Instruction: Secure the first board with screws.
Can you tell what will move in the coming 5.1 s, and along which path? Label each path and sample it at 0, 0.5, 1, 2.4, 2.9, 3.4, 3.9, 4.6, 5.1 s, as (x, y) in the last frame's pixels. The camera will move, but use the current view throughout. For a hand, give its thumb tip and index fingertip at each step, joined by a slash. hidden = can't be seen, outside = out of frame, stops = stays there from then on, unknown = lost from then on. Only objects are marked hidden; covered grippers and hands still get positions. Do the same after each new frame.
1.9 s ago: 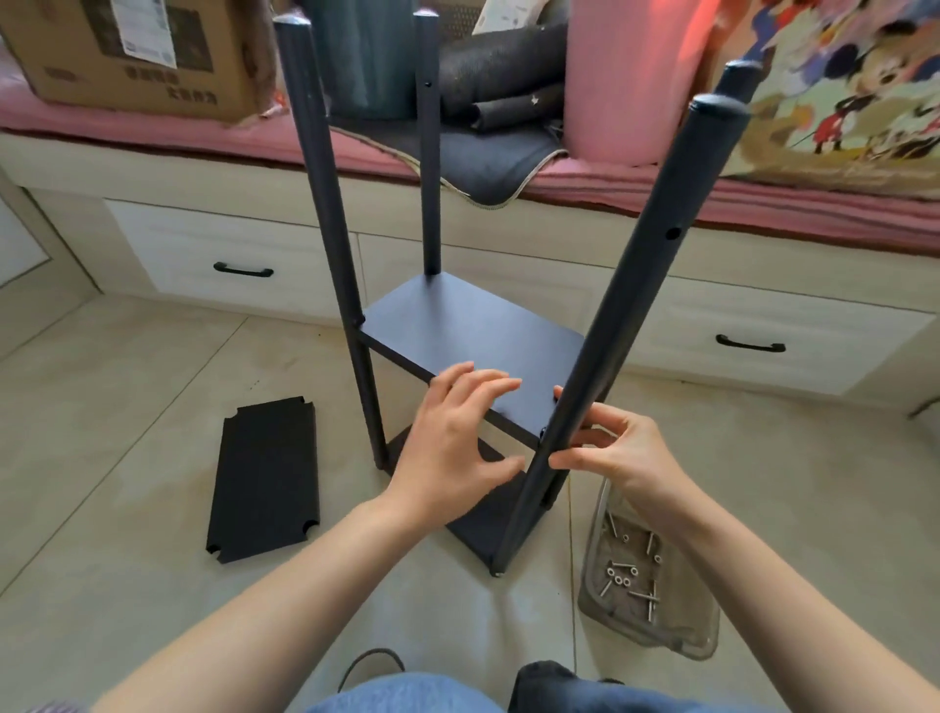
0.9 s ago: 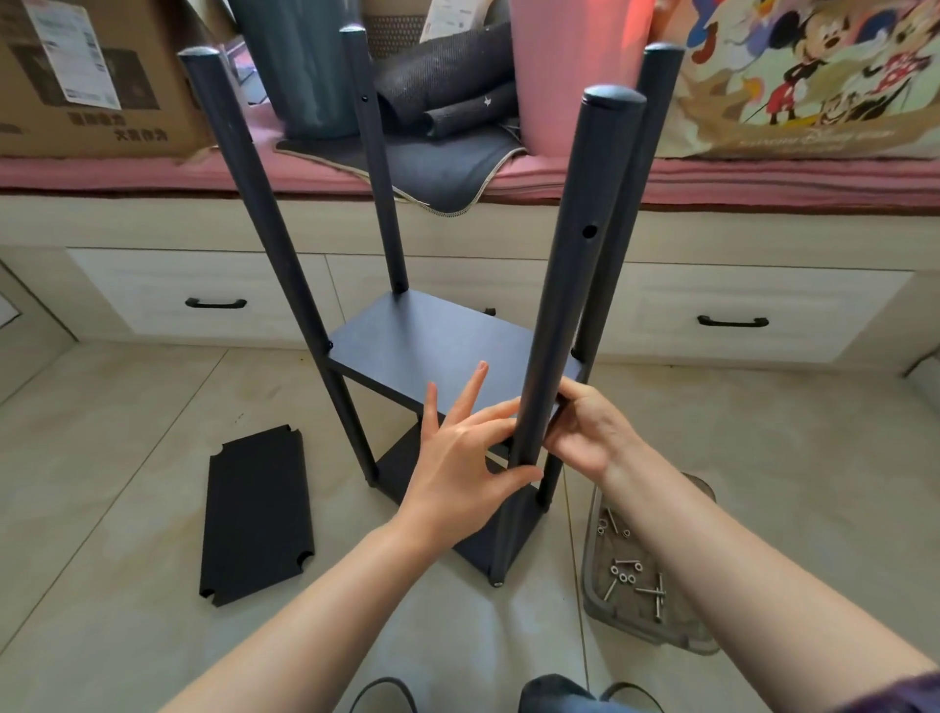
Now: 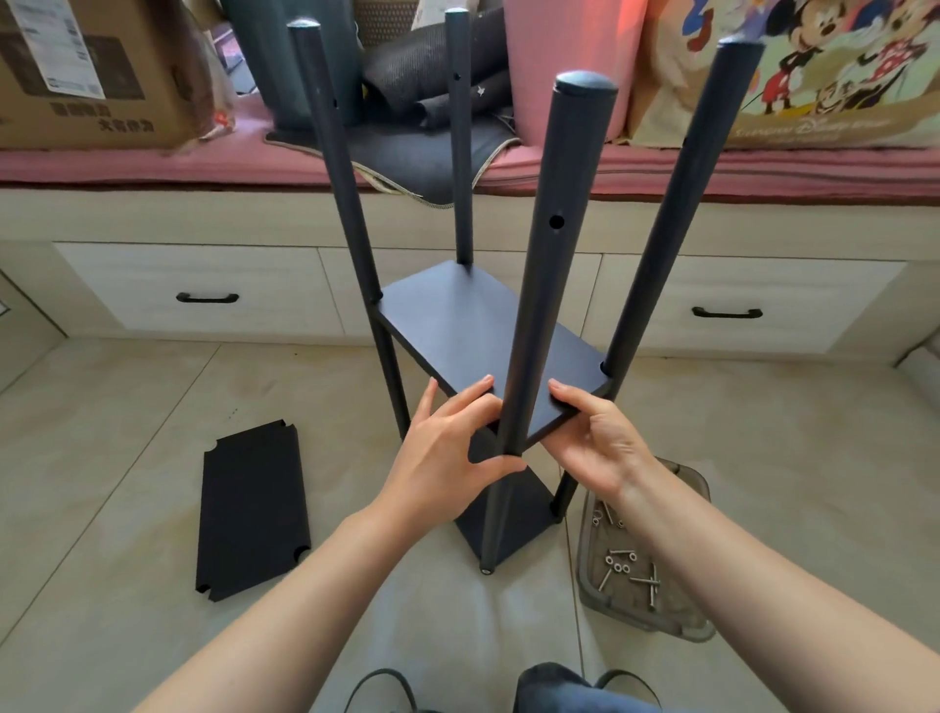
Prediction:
black four-post shelf rack: (488, 338) (489, 342) (502, 350) (495, 350) (437, 330) (306, 335) (166, 405) (109, 539) (157, 546)
left hand: (521, 457)/(516, 402) (518, 455)/(516, 403) (521, 460)/(526, 397) (522, 462)/(515, 403) (482, 417)/(463, 365) (318, 358)/(295, 327) (150, 419)/(138, 402) (89, 569)/(94, 552) (145, 603)/(142, 581)
right hand: (543, 384)/(528, 371) (614, 434)/(594, 441) (624, 562)/(619, 554) (559, 492)/(560, 497) (503, 465)/(493, 479) (424, 417)/(425, 426) (339, 410)/(352, 410) (253, 464)/(269, 460) (293, 482)/(314, 473)

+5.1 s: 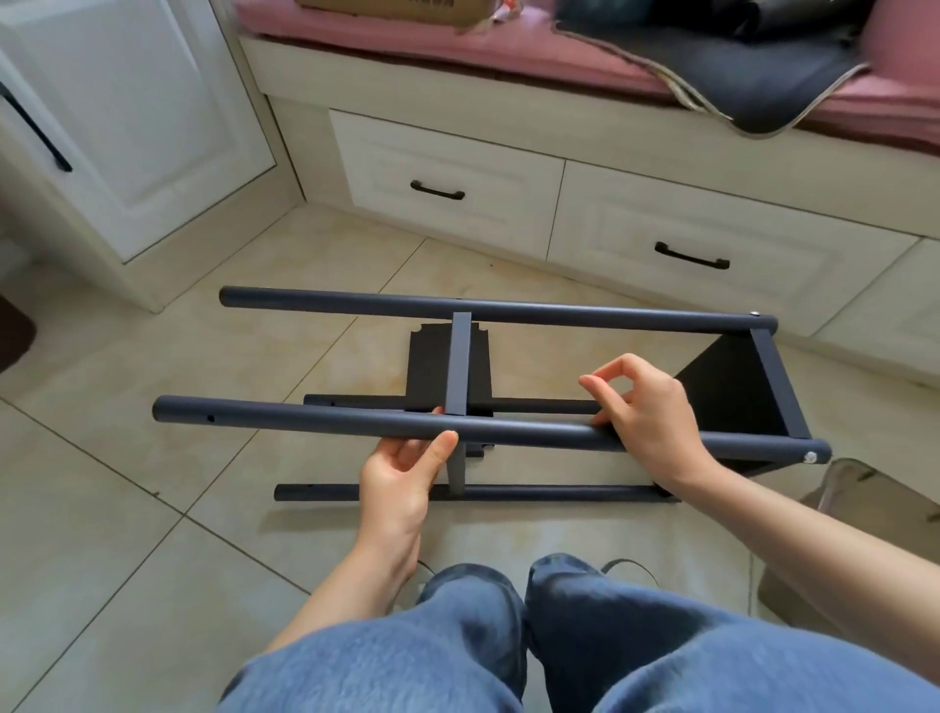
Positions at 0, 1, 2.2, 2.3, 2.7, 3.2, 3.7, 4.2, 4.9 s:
black four-post shelf rack: (458, 397) (466, 385) (454, 410) (454, 411) (453, 411) (454, 409) (454, 420) (456, 426) (456, 411)
left hand: (454, 440)/(438, 421) (458, 444)/(477, 358) (448, 490)/(455, 430) (450, 494)/(455, 436) (449, 506)/(458, 448) (456, 502)/(458, 439) (474, 514)/(454, 438) (468, 516)/(453, 441) (468, 484)/(471, 431)
right hand: (582, 382)/(593, 381) (549, 386)/(545, 394) (450, 370)/(460, 398) (448, 373)/(462, 402) (456, 360)/(478, 387) (484, 309)/(506, 332) (475, 321)/(504, 344) (479, 322)/(502, 348) (504, 408)/(482, 407)

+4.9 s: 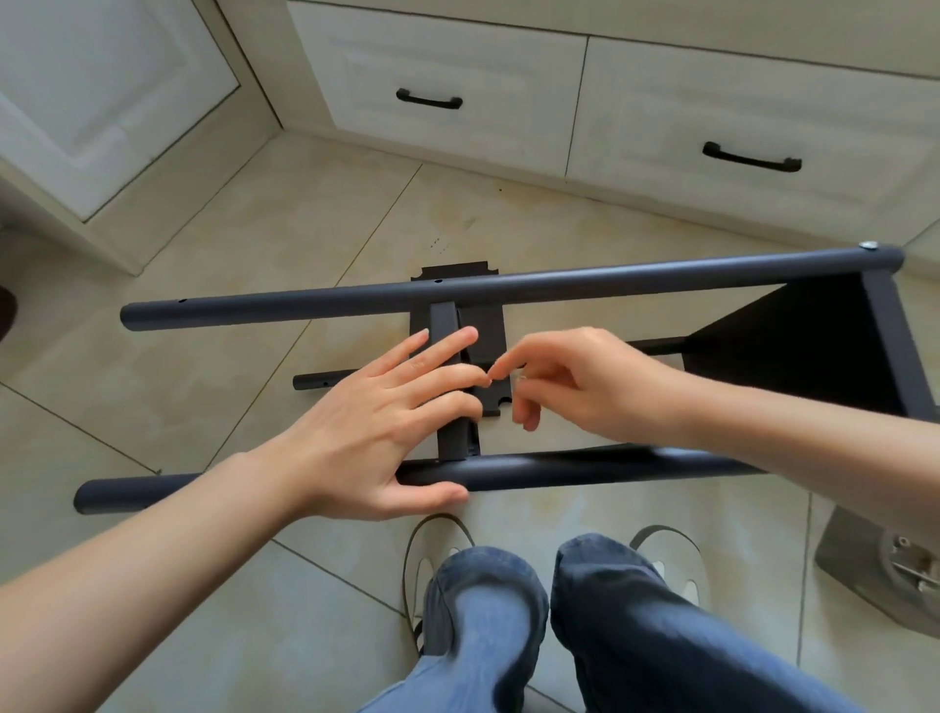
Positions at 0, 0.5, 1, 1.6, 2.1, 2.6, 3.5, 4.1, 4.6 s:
black four-post shelf rack: (455, 390) (454, 383) (452, 396) (451, 396) (455, 405) (452, 425) (452, 408) (455, 393) (452, 387)
small silver nut: hidden hidden hidden (466, 436) (470, 454) (471, 485) hidden hidden hidden
left hand: (474, 483)/(476, 413) (479, 485)/(470, 423) (479, 496)/(467, 438) (465, 509)/(470, 395) (478, 520)/(469, 430) (460, 548)/(475, 463) (461, 547)/(474, 445) (462, 524)/(478, 428) (468, 513)/(480, 429)
right hand: (517, 383)/(489, 382) (469, 411)/(466, 423) (476, 447)/(464, 444) (471, 438)/(459, 438) (475, 455)/(461, 458) (479, 482)/(464, 485) (451, 469)/(451, 467) (451, 465)/(457, 478) (446, 452)/(447, 463)

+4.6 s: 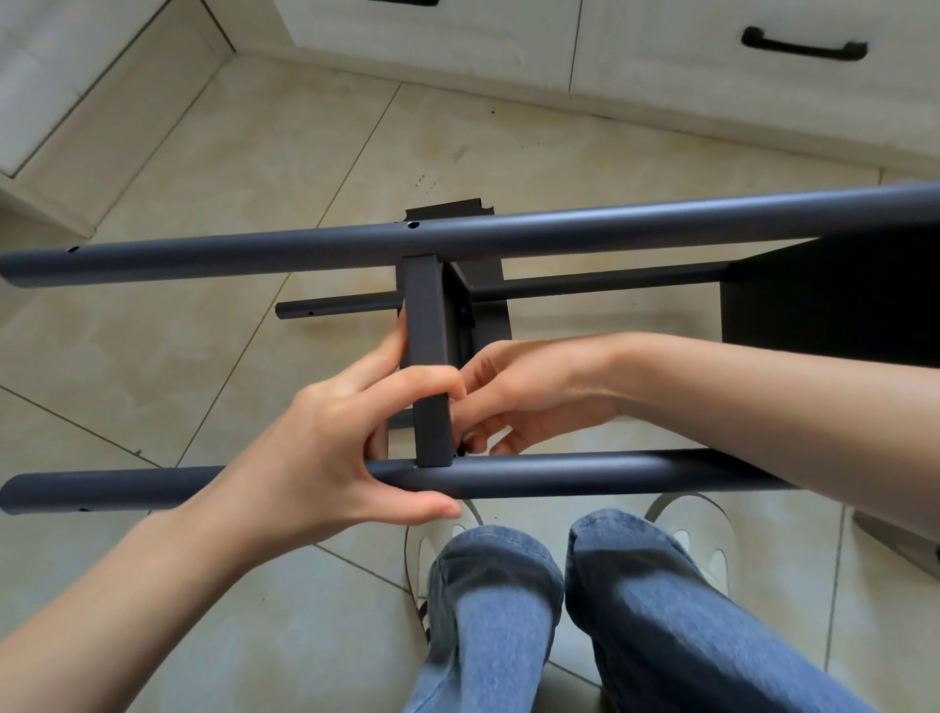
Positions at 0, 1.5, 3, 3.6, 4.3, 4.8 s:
black four-post shelf rack: (436, 360) (433, 346) (435, 338) (435, 332) (434, 327) (431, 322)
left hand: (462, 520)/(474, 411) (467, 502)/(462, 391) (460, 500)/(440, 269) (465, 487)/(443, 264) (468, 491)/(443, 261) (457, 478)/(421, 275)
right hand: (436, 435)/(438, 451) (437, 422)/(446, 443) (434, 410)/(442, 438) (443, 408)/(439, 424) (439, 402)/(436, 422) (469, 373)/(468, 395)

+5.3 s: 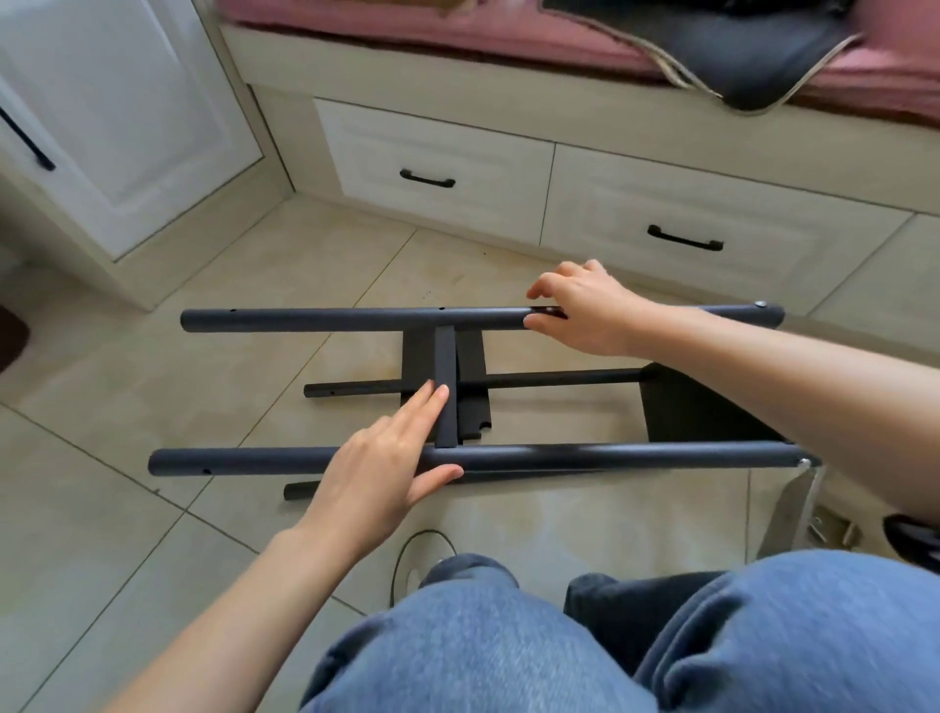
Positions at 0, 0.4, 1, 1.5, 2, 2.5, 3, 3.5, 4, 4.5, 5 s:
black four-post shelf rack: (449, 385) (447, 386) (470, 333) (622, 223) (748, 262) (726, 304) (727, 309) (731, 309) (735, 300) (730, 295) (741, 300)
left hand: (462, 468)/(445, 377) (433, 473)/(428, 502) (454, 391)/(445, 372) (615, 280)/(608, 239) (686, 335)/(732, 285) (637, 393)/(684, 352) (633, 398)/(646, 350) (618, 385)/(635, 359) (649, 396)/(620, 339) (637, 378)/(620, 332) (591, 337)/(583, 348)
right hand: (524, 315)/(530, 297) (512, 320)/(533, 322) (568, 268)/(582, 280) (757, 266)/(745, 279) (790, 410)/(804, 390) (743, 455)/(740, 432) (789, 449)/(762, 417) (775, 365)/(763, 368) (790, 358)/(768, 354) (786, 353)/(776, 359) (769, 392)/(771, 379)

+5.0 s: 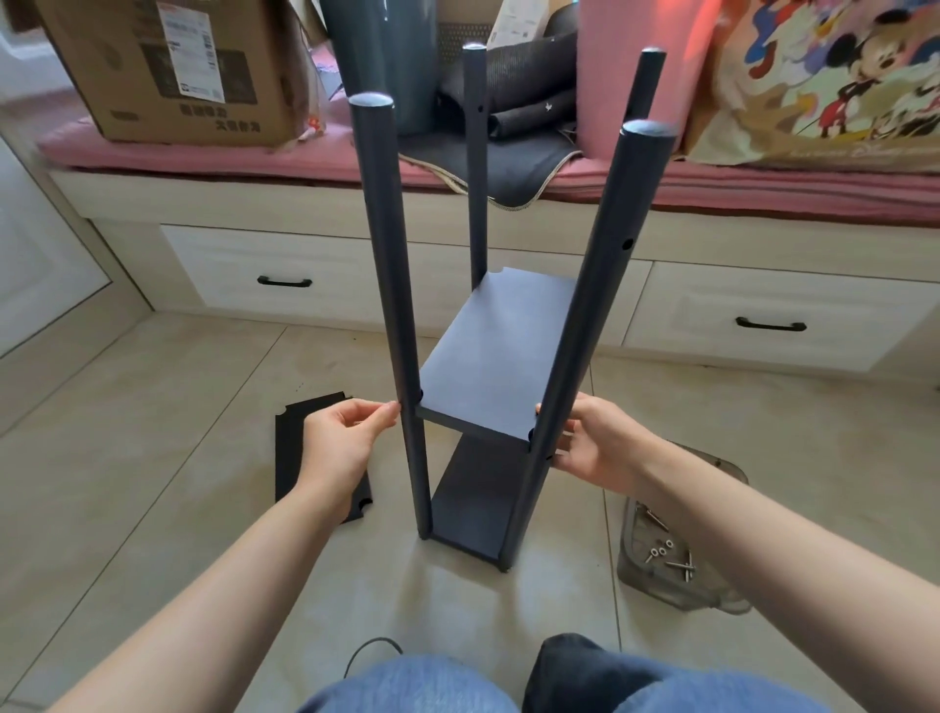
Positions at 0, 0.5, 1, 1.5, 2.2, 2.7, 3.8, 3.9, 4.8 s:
black four-post shelf rack: (499, 350) (493, 350) (496, 350) (499, 345) (503, 344) (518, 347) (526, 354) (529, 352) (536, 351)
long silver screw: (649, 557) (649, 557) (649, 557) (649, 557) (649, 557) (649, 557) (649, 557) (649, 557) (670, 545)
left hand: (398, 400)/(394, 410) (397, 414)/(397, 402) (506, 454)/(494, 417) (558, 455)/(542, 385) (556, 457)/(550, 399) (559, 458)/(548, 408) (555, 458)/(545, 404) (555, 458)/(547, 405) (587, 451)/(572, 409)
right hand: (536, 416)/(535, 405) (534, 415)/(529, 400) (534, 415)/(529, 405) (545, 405)/(531, 407) (562, 375)/(547, 376) (646, 459)/(634, 466) (637, 590)/(633, 588) (626, 598)/(625, 593) (648, 549)/(646, 546)

